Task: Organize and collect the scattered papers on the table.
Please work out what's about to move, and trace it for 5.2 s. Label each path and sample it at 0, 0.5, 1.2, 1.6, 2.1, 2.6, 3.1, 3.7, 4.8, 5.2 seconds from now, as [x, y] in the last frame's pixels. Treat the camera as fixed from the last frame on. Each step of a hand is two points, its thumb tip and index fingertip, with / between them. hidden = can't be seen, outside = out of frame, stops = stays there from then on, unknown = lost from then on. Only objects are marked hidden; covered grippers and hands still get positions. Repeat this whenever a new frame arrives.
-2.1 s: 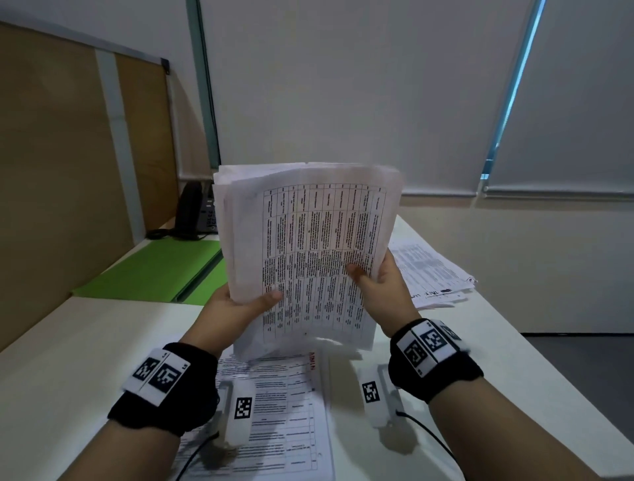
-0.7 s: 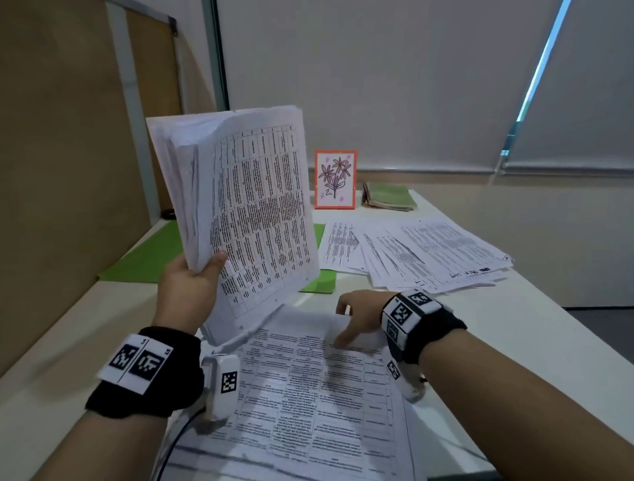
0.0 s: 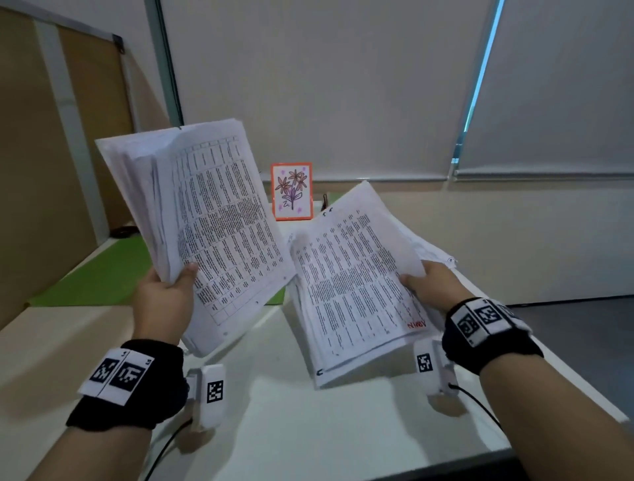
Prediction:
thick stack of printed papers: [210, 230] [249, 246] [323, 249] [323, 247] [327, 251] [329, 256] [338, 257] [334, 263] [317, 262] [319, 261]
printed sheets with red writing: [359, 283] [377, 222] hidden hidden hidden hidden hidden hidden hidden hidden
left hand: [196, 259]/[188, 259] [246, 269]/[237, 265] [299, 247]/[287, 251] [285, 238]/[249, 215] [279, 244]/[265, 225] [287, 224]/[234, 196] [338, 186]/[341, 123] [306, 219]/[243, 184] [262, 243]/[249, 209] [262, 243]/[251, 208]
right hand: [400, 273]/[399, 269] [415, 246]/[414, 244] [366, 262]/[384, 243] [367, 240]/[394, 219] [378, 233]/[396, 217] [364, 255]/[382, 230] [365, 256]/[377, 236] [378, 251]/[383, 241] [400, 200]/[414, 202] [390, 166]/[391, 161]

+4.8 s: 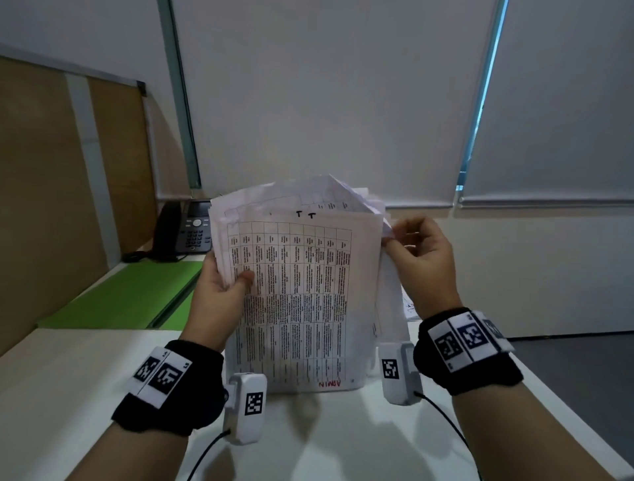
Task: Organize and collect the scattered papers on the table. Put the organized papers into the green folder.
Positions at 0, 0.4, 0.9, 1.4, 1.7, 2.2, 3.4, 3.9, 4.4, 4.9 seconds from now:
thick stack of printed papers: [299, 293] [300, 292] [301, 296] [306, 290] [303, 284] [307, 290] [316, 274] [312, 273] [313, 290] [301, 305]
left hand: [249, 272]/[237, 240] [249, 272]/[239, 240] [248, 260]/[241, 241] [267, 266]/[227, 242] [261, 266]/[229, 251] [271, 279]/[250, 265] [270, 266]/[259, 248] [279, 278]/[267, 270] [292, 288]/[282, 291] [275, 310]/[264, 304]
right hand: [381, 232]/[392, 235] [367, 201]/[367, 197] [382, 232]/[377, 243] [357, 257]/[395, 235] [350, 272]/[370, 259] [349, 288]/[367, 277] [350, 282]/[364, 264] [340, 281]/[350, 266] [340, 277]/[349, 269] [387, 275]/[387, 277]

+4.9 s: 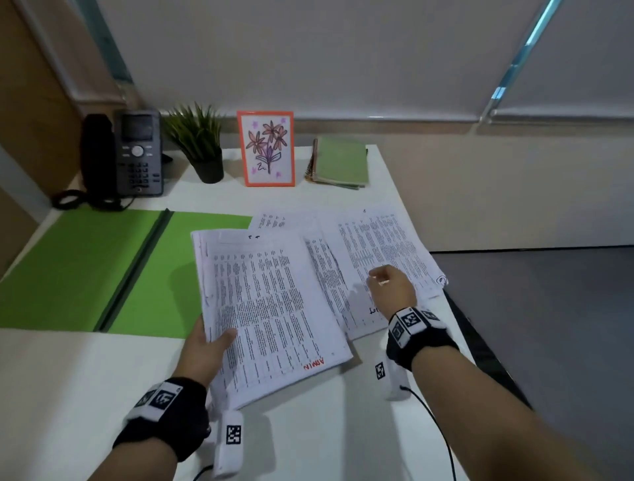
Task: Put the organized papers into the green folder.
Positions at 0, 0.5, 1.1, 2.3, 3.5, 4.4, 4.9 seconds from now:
thick stack of printed papers: [266, 312] [267, 303] [260, 313] [241, 316] [244, 272] [251, 281] [259, 301]
printed sheets marked task list: [388, 253] [365, 260] [380, 266] [265, 303] hidden hidden hidden
left hand: [234, 328]/[223, 309] [236, 311]/[221, 292] [229, 321]/[216, 303] [222, 322]/[195, 305] [179, 279]/[156, 263] [199, 287]/[171, 272] [208, 297]/[200, 278]
right hand: [369, 276]/[370, 273] [375, 283]/[416, 269] [397, 289]/[430, 282] [288, 299]/[317, 282] [293, 266]/[311, 248] [297, 269]/[333, 254] [300, 270]/[314, 259]

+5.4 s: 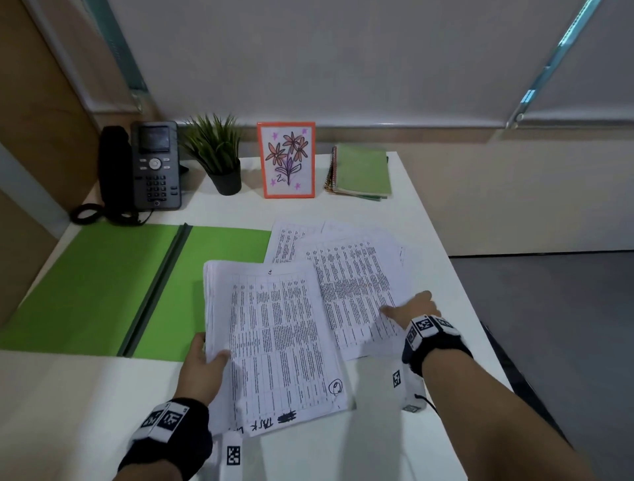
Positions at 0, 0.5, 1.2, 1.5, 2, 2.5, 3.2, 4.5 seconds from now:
thick stack of printed papers: [274, 342] [267, 344] [260, 350] [260, 340] [262, 339] [260, 341] [274, 312] [304, 357]
loose printed sheets: [355, 290] [371, 268] [265, 316] hidden hidden hidden hidden hidden
loose printed sheets: [292, 245] [292, 245] [292, 245] [292, 245] [308, 256] [304, 213] hidden hidden
left hand: [224, 351]/[209, 333] [221, 352]/[211, 338] [208, 326]/[212, 336] [228, 351]/[211, 340] [227, 350]/[212, 340] [228, 350]/[215, 341] [226, 322]/[213, 297] [250, 328]/[236, 309]
right hand: [378, 306]/[417, 303] [395, 286]/[397, 290] [302, 314]/[322, 324] [311, 303]/[341, 295] [341, 295]/[353, 293] [349, 257]/[354, 255] [313, 290]/[346, 266] [383, 320]/[441, 266]

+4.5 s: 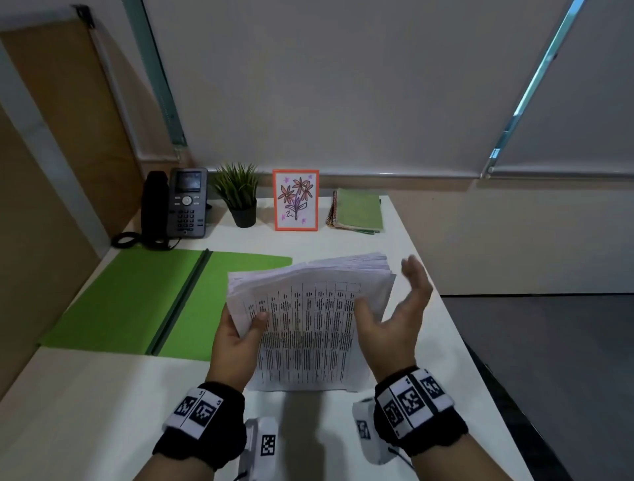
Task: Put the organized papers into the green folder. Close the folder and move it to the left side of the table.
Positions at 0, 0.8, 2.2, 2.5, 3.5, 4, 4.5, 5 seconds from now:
thick stack of printed papers: [307, 325] [303, 322] [217, 305] [183, 285] [328, 369] [348, 395] hidden hidden
green folder: [178, 301] [178, 301] [178, 301] [176, 306] [256, 382] [275, 391] stops
left hand: [266, 310]/[258, 293] [258, 313]/[253, 294] [168, 340]/[166, 322] [138, 324]/[135, 307] [279, 401]/[275, 376] [305, 421]/[286, 400] unknown
right hand: [363, 295]/[401, 255] [337, 311]/[364, 263] [291, 309]/[287, 320] [255, 350]/[284, 338] [398, 438]/[398, 434] [429, 479]/[422, 465] unknown

